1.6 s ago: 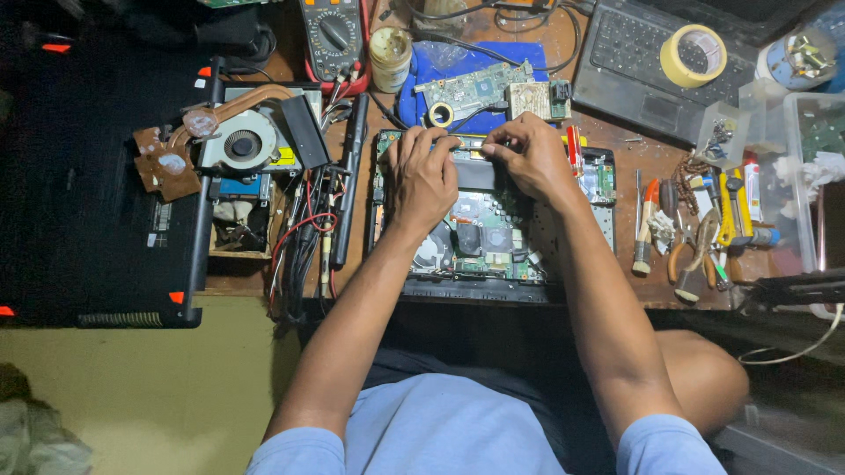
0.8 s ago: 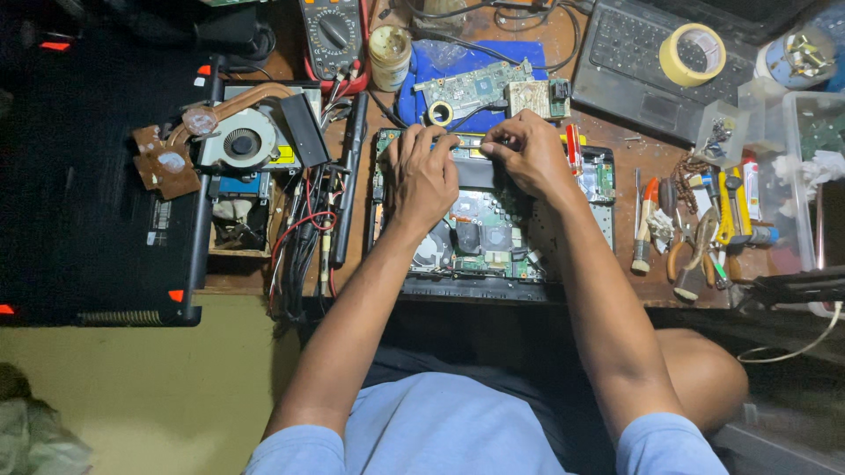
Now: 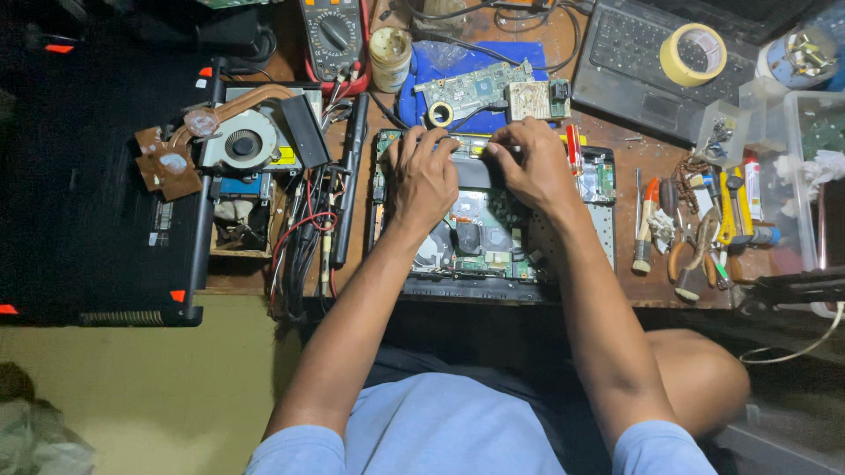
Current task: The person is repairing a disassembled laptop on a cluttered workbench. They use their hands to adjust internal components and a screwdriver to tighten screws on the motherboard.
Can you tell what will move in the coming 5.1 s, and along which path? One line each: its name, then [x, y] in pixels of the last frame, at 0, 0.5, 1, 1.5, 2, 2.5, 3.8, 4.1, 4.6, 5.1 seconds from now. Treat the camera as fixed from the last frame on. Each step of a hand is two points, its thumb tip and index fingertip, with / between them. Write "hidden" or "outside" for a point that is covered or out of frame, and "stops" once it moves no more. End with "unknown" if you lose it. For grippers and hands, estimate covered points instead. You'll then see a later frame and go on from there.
metal tweezers: hidden hidden hidden hidden [518, 137] [506, 124] [496, 122] [463, 136] [440, 153] [438, 150]
left hand: [443, 158]/[457, 148] [428, 163]/[458, 149] [429, 163]/[457, 151] [431, 162]/[457, 149] [431, 158]/[458, 137] [424, 159]/[444, 134] [391, 161]/[399, 140] [397, 159]/[407, 148] [414, 163]/[424, 145] [418, 166]/[423, 138]
right hand: [489, 150]/[492, 144] [487, 165]/[471, 160] [480, 174]/[471, 170] [480, 169]/[466, 158] [495, 154]/[519, 152] [495, 131]/[511, 142] [495, 132]/[490, 116] [455, 151]/[461, 143] [448, 166]/[440, 150] [440, 158]/[436, 138]

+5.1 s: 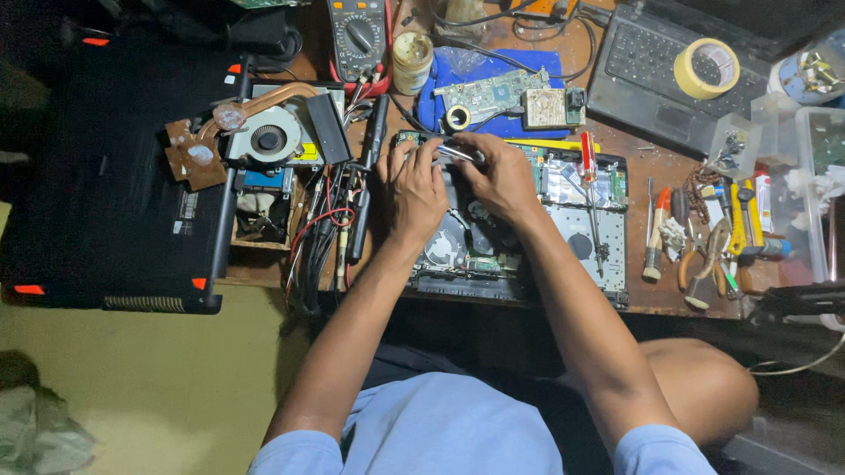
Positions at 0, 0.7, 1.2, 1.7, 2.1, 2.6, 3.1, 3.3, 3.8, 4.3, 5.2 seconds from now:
metal tweezers: [457, 153] [457, 136] [455, 138] [453, 135] [458, 134] [460, 134] [461, 138] [461, 139] [461, 139] [459, 139] [449, 148]
left hand: [436, 167]/[443, 141] [432, 166]/[438, 130] [433, 165]/[440, 133] [427, 162]/[433, 139] [432, 155]/[432, 148] [439, 147]/[439, 146] [437, 149]/[438, 147] [436, 149]/[438, 149] [442, 156]/[441, 149] [442, 153]/[440, 151] [428, 166]/[425, 139]

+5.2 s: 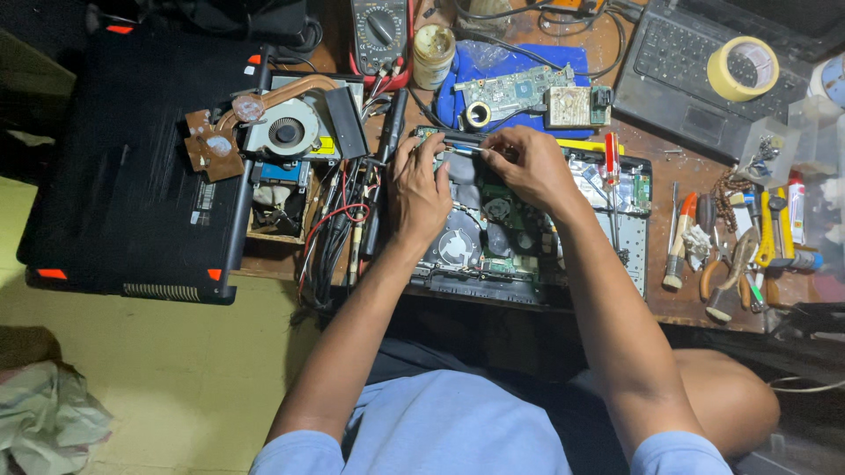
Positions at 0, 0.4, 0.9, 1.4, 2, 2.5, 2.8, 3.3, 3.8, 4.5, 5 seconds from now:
right hand: [485, 157]/[484, 146] [479, 152]/[479, 146] [474, 155]/[475, 146] [475, 156]/[475, 148] [474, 156]/[474, 147] [475, 151]/[474, 144] [478, 149]/[475, 142] [477, 147]/[473, 142] [476, 145]/[481, 136] [460, 155]/[451, 144] [455, 153]/[453, 145]

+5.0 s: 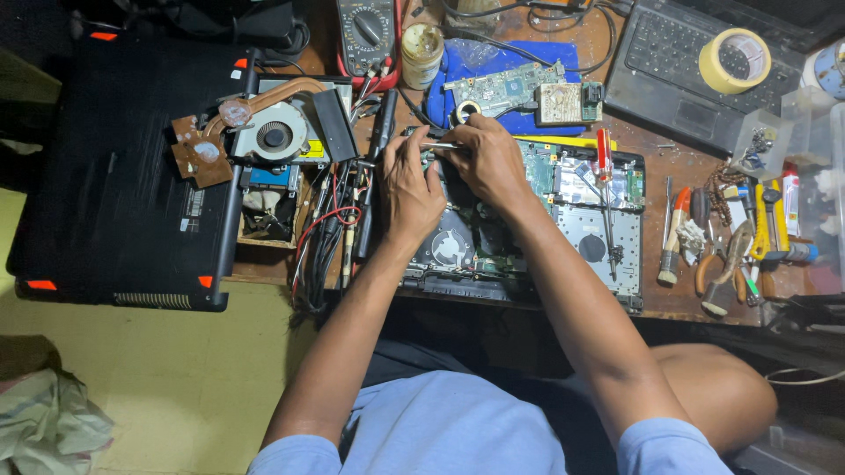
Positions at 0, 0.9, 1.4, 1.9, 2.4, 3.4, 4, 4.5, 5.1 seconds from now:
red-handled screwdriver: [606, 185] [606, 185] [606, 185] [606, 185] [606, 185] [606, 185] [618, 220] [603, 243] [599, 246]
metal tweezers: [442, 145] [499, 196] [602, 214] [645, 222] [627, 231] [584, 232] stops
left hand: [432, 164]/[427, 128] [443, 166]/[441, 140] [464, 195]/[463, 197] [465, 198]/[459, 201] [485, 214]/[482, 213] [471, 254]/[480, 245] [525, 255]/[525, 233] [511, 251]/[512, 236] [510, 250]/[508, 233]
right hand: [446, 152]/[444, 144] [497, 201]/[495, 194] [589, 228]/[596, 210] [629, 224]/[639, 205] [630, 234]/[636, 214] [625, 237]/[623, 242] [549, 243]/[549, 237] [537, 247]/[536, 242] [537, 248]/[539, 243]

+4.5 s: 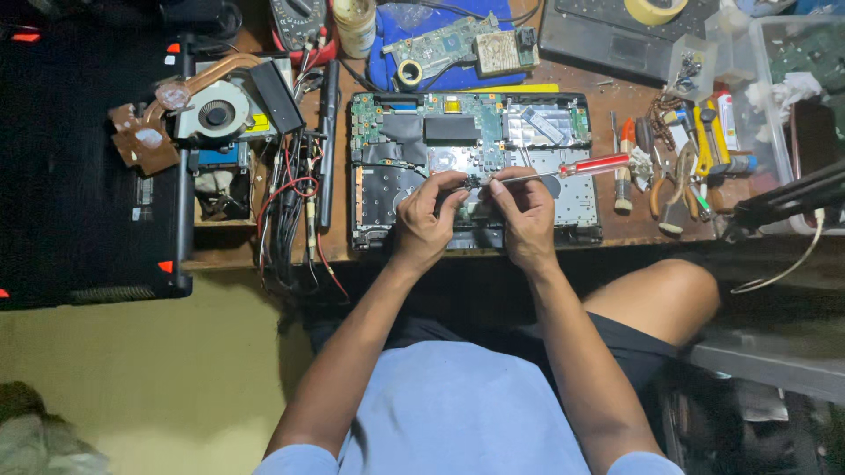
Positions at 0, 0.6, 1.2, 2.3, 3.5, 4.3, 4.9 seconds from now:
red-handled screwdriver: [554, 173] [551, 176] [548, 175] [549, 177] [574, 179] [554, 198] [596, 192]
left hand: [467, 191]/[466, 176] [467, 192]/[462, 174] [468, 191]/[460, 175] [465, 189]/[464, 181] [453, 167]/[459, 176] [440, 182]/[441, 185] [485, 185]/[484, 189]
right hand: [492, 185]/[491, 180] [493, 186]/[494, 182] [493, 184]/[497, 181] [491, 186]/[496, 181] [530, 176]/[521, 174] [500, 216]/[495, 212] [542, 192]/[537, 192]

